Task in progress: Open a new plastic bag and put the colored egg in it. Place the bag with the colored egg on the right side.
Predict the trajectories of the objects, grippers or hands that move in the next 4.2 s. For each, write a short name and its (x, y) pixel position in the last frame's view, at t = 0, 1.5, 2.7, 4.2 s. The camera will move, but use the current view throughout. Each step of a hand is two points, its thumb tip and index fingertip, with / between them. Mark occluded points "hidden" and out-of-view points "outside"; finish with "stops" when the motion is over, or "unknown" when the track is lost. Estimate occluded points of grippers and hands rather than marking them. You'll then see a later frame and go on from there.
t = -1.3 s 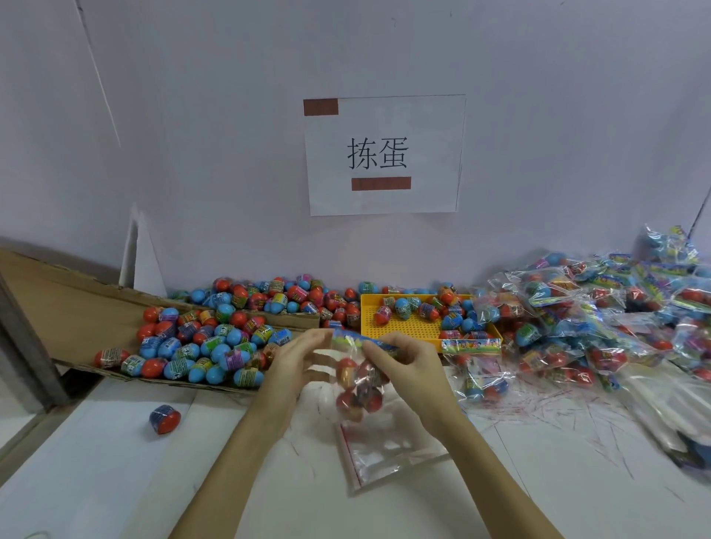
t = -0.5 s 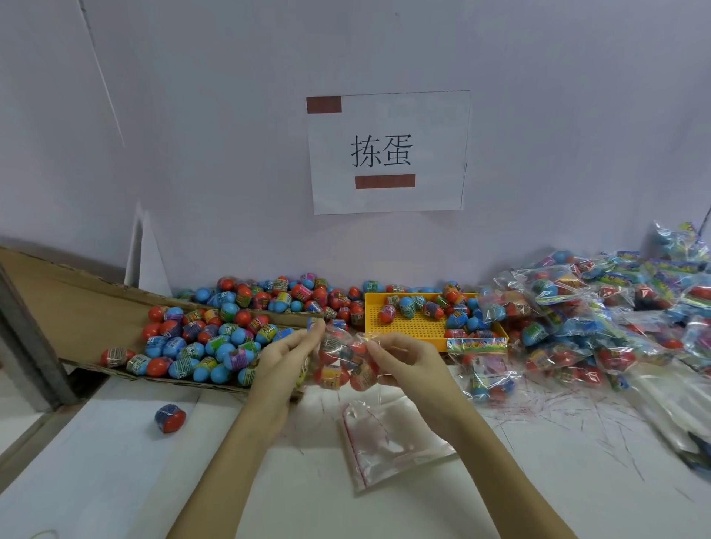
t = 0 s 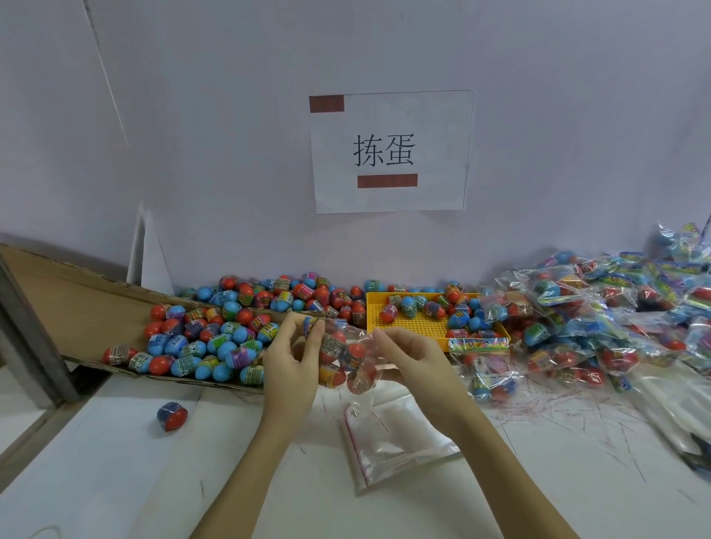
clear bag of mostly red toy eggs: (347, 356) (357, 333) (356, 372) (372, 395)
left hand: (320, 319)/(324, 329) (337, 329)/(342, 326) (326, 326)/(334, 340) (361, 336)/(369, 342)
right hand: (372, 333)/(363, 344) (378, 332)/(372, 333) (377, 339)/(372, 354) (390, 354)/(386, 368)

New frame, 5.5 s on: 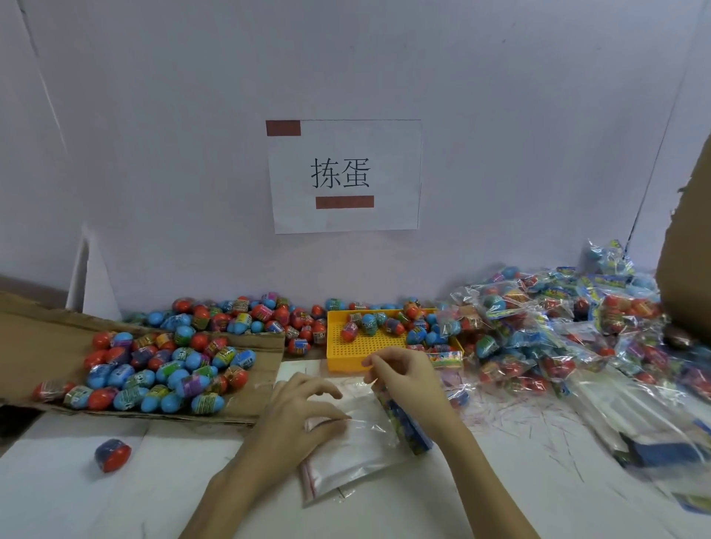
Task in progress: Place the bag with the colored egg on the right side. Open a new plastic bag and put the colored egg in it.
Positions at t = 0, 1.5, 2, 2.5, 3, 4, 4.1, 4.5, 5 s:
clear plastic bag with colorful header: (355, 428) (312, 360) (312, 378) (329, 362) (307, 392) (311, 365) (310, 365) (318, 371) (317, 371)
left hand: (347, 419)/(352, 414) (300, 354)/(293, 359) (322, 375)/(321, 361) (313, 369)/(312, 371) (326, 385)/(317, 385) (310, 368)/(300, 368) (312, 369)/(303, 367) (318, 370)/(317, 368) (316, 370)/(286, 317)
right hand: (373, 356)/(363, 362) (354, 346)/(343, 332) (320, 368)/(317, 350) (353, 350)/(349, 328) (325, 371)/(330, 373) (333, 353)/(315, 354) (329, 357)/(311, 354) (340, 358)/(315, 359) (334, 363)/(320, 368)

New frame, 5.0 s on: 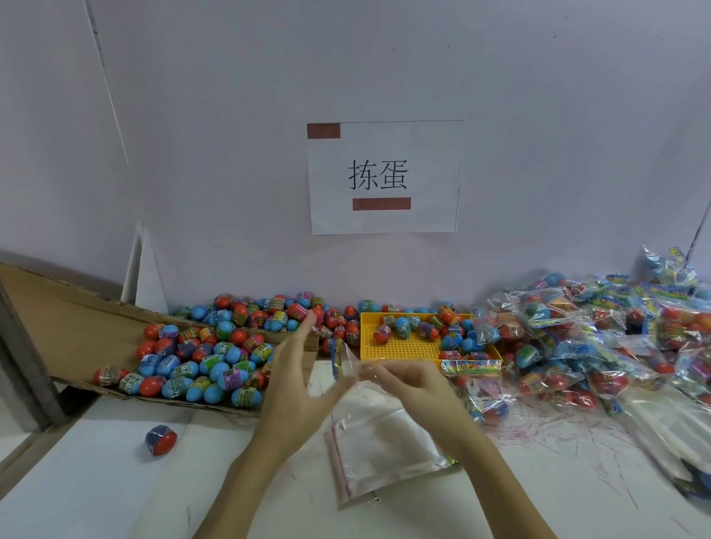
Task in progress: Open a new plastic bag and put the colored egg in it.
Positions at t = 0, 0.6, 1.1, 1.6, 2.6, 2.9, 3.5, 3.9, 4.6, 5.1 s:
clear plastic bag with colorful header: (353, 372) (331, 377) (327, 391) (331, 390) (336, 396) (337, 402) (332, 388) (330, 380) (336, 395) (343, 402)
red toy egg with pink wrapper: (382, 333) (382, 333) (376, 330) (371, 331) (323, 383) (321, 383) (317, 383) (312, 379) (326, 390) (332, 394)
blue toy egg: (451, 341) (451, 341) (451, 341) (451, 341) (451, 341) (451, 341) hidden hidden (377, 334) (359, 362)
left hand: (352, 371)/(324, 317) (335, 374)/(328, 362) (343, 382)/(329, 366) (343, 380)/(328, 363) (352, 373)/(343, 354) (351, 377)/(346, 352) (354, 380)/(336, 357) (347, 370)/(329, 351) (367, 393)/(347, 359) (377, 401)/(356, 360)
right hand: (371, 365)/(357, 370) (403, 342)/(385, 338) (384, 337)/(371, 329) (378, 332)/(381, 314) (335, 372)/(329, 369) (320, 386)/(313, 383) (391, 323)/(389, 321) (450, 344)/(446, 335) (390, 328)/(384, 327) (367, 355)/(365, 345)

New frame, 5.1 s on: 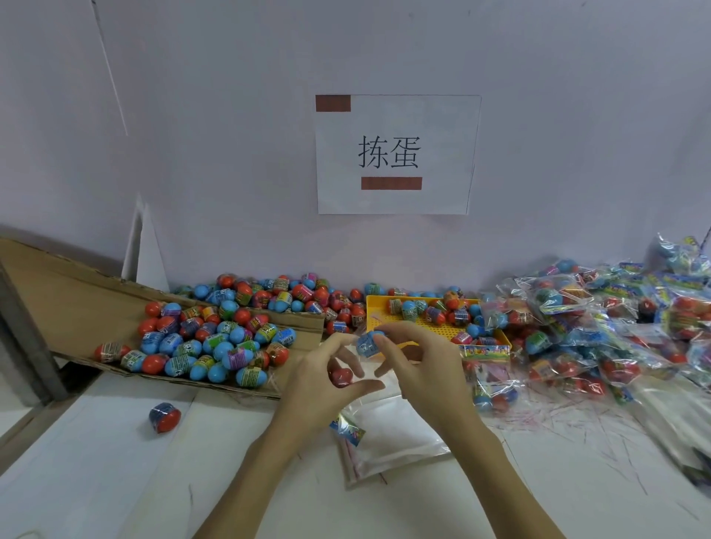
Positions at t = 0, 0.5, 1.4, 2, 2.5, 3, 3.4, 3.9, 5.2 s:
clear plastic bag with colorful header: (351, 383) (355, 383) (359, 382) (356, 378) (360, 378) (355, 370) (356, 374) (351, 368) (357, 390)
blue toy egg: (369, 343) (368, 367) (369, 376) (361, 383) (359, 378) (358, 373) (357, 376) (350, 372) hidden
red toy egg: (461, 338) (461, 338) (461, 338) (461, 338) (461, 338) (442, 335) (423, 331) (396, 327) (347, 376)
left hand: (386, 384)/(366, 341) (387, 390)/(371, 340) (389, 395)/(372, 337) (389, 388)/(375, 346) (379, 379)/(380, 352) (374, 369)/(366, 338) (378, 376)/(365, 344) (372, 368)/(356, 337) (374, 373)/(372, 350)
right hand: (376, 337)/(374, 327) (379, 340)/(366, 351) (384, 362)/(377, 360) (375, 362)/(363, 365) (361, 354)/(354, 352) (423, 321)/(413, 312) (445, 335)/(443, 333) (388, 325)/(391, 310) (356, 357)/(344, 325)

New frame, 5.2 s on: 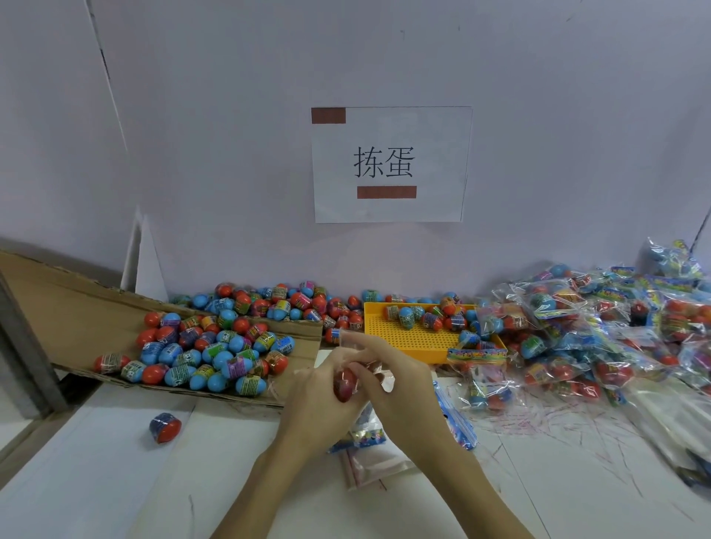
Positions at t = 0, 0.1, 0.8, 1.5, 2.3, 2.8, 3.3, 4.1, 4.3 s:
clear plastic bag with colorful header: (355, 398) (356, 400) (311, 378) (337, 383) (353, 384) (347, 385) (348, 393) (345, 374) (349, 389)
blue toy egg: hidden hidden (324, 387) (346, 394) (357, 403) (349, 407) (356, 410) (365, 385) (360, 408)
red toy egg: (345, 383) (346, 385) (298, 364) (324, 368) (344, 378) (340, 378) (337, 375) (332, 366) (340, 376)
dark blue and red toy egg: (333, 336) (333, 336) (330, 334) (390, 340) (366, 363) (362, 367) (359, 365) (353, 361) (363, 378)
left hand: (372, 380)/(370, 358) (372, 379)/(366, 356) (319, 344)/(308, 350) (358, 357)/(329, 351) (378, 378)/(364, 342) (373, 379)/(362, 342) (371, 365)/(362, 346) (318, 337)/(338, 335) (328, 341)/(349, 341)
right hand: (354, 364)/(342, 334) (356, 363)/(342, 336) (328, 342)/(324, 322) (397, 345)/(397, 333) (380, 356)/(367, 347) (361, 375)/(352, 352) (374, 366)/(363, 360) (354, 376)/(355, 376) (373, 354)/(363, 354)

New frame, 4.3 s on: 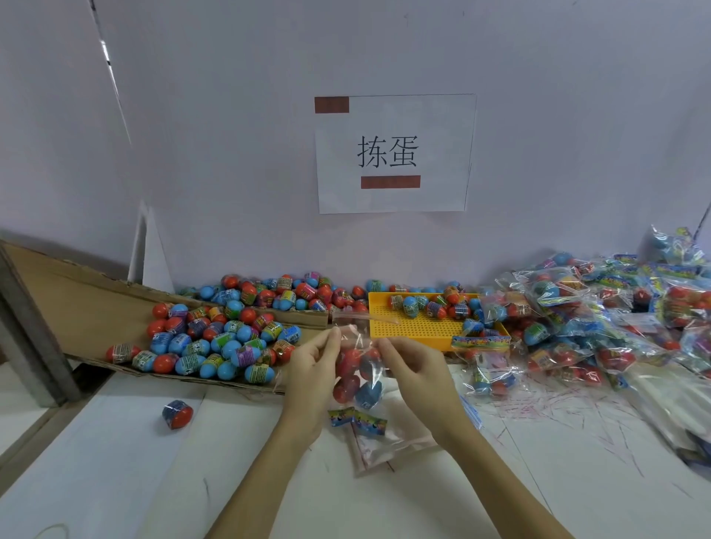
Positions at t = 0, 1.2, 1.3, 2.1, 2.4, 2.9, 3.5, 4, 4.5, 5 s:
clear plastic bag with colorful header: (357, 376) (371, 392) (369, 392) (369, 399) (370, 402) (353, 375) (342, 370) (359, 375) (371, 376) (367, 380)
red toy egg with pink wrapper: (345, 389) (359, 399) (356, 405) (356, 409) (357, 414) (340, 388) (329, 383) (348, 385) (358, 388) (355, 394)
blue toy egg: (368, 393) (380, 407) (378, 409) (377, 415) (380, 420) (364, 392) (353, 385) (371, 389) (383, 388) (378, 391)
red toy egg: (348, 362) (369, 377) (366, 381) (367, 387) (370, 391) (348, 365) (336, 359) (350, 363) (357, 363) (357, 369)
dark blue and red toy egg: (370, 365) (382, 380) (381, 380) (381, 386) (383, 391) (369, 365) (357, 357) (373, 362) stops
thin adhesive backing strip: hidden hidden hidden hidden (379, 345) (424, 327) hidden hidden hidden hidden
left hand: (335, 329)/(355, 329) (365, 340)/(376, 333) (362, 343)/(373, 333) (363, 348)/(373, 341) (371, 350)/(378, 339) (331, 328)/(341, 324) (319, 319)/(328, 315) (330, 325)/(339, 320) (338, 330)/(346, 327) (336, 333)/(345, 330)
right hand: (380, 341)/(370, 342) (382, 341)/(381, 330) (384, 341)/(384, 333) (385, 344)/(381, 333) (382, 347)/(383, 343) (454, 328)/(454, 327) (441, 327)/(449, 341) (391, 331)/(375, 336) (397, 342)/(397, 334) (399, 336)/(400, 328)

